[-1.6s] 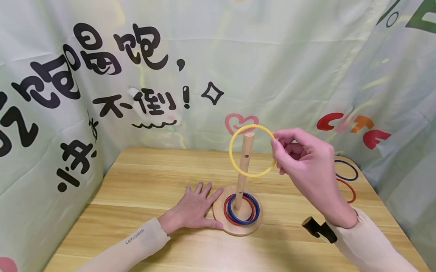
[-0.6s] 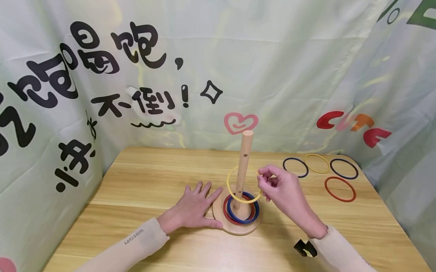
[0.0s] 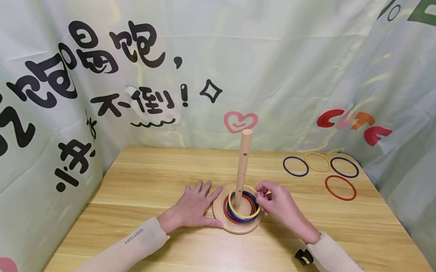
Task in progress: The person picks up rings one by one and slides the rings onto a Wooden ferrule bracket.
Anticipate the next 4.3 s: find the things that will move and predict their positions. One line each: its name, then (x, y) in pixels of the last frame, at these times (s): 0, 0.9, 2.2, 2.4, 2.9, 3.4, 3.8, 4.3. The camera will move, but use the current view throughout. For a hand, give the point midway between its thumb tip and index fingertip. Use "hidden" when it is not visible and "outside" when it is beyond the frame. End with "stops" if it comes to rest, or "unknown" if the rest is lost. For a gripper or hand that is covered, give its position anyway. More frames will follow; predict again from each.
red plastic ring: (341, 188) (341, 188) (341, 188) (340, 187) (335, 188) (316, 192) (303, 199) (285, 219)
right hand: (261, 197) (262, 196) (338, 192) (339, 193) (335, 198) (320, 199) (310, 204) (297, 207)

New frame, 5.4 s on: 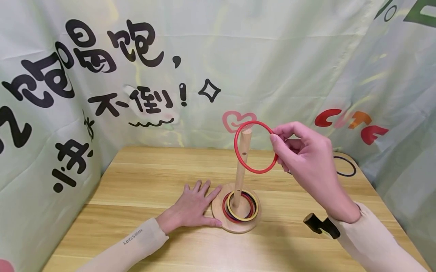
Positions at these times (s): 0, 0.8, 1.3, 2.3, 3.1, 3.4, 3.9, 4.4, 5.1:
red plastic ring: (257, 147) (249, 179) (244, 200) (245, 205) stops
blue plastic ring: (294, 165) (294, 165) (294, 165) (294, 165) (294, 165) (294, 165) (294, 167) (294, 175) (288, 199)
right hand: (275, 140) (264, 172) (261, 194) (262, 196) (290, 174) (295, 170) (295, 176) (294, 183) (296, 189)

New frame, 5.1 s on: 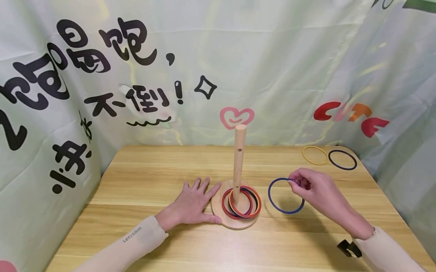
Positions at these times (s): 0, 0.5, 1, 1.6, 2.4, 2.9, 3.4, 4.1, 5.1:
blue plastic ring: (286, 196) (282, 188) (272, 153) (250, 145) (243, 186) (246, 198) (246, 201) stops
right hand: (295, 184) (295, 178) (287, 144) (268, 136) (257, 180) (261, 192) (262, 196) (296, 176) (318, 165)

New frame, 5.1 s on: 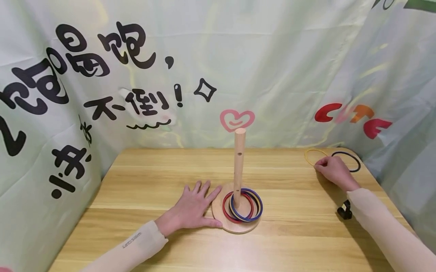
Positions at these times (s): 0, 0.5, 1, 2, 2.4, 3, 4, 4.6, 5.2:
yellow plastic ring: (317, 158) (308, 164) (288, 179) (258, 179) (250, 147) (250, 166) (247, 202) stops
right hand: (320, 167) (311, 169) (296, 182) (278, 169) (272, 141) (268, 159) (264, 195) (264, 199) (315, 179)

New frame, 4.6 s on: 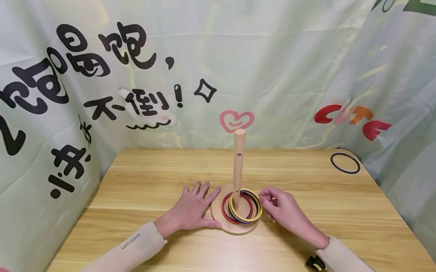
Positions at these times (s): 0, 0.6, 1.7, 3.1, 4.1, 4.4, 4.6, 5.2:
blue plastic ring: (345, 163) (345, 163) (344, 166) (293, 198) (264, 177) (256, 154) (252, 147) (247, 156)
right hand: (264, 200) (314, 180) (345, 175) (303, 200) (282, 164) (276, 145) (272, 140) (264, 150)

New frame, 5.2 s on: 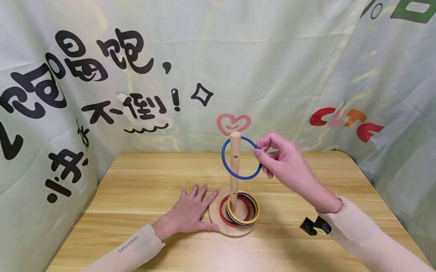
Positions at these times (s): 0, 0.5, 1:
blue plastic ring: (242, 158) (239, 188) (242, 202)
right hand: (259, 152) (254, 183) (257, 196)

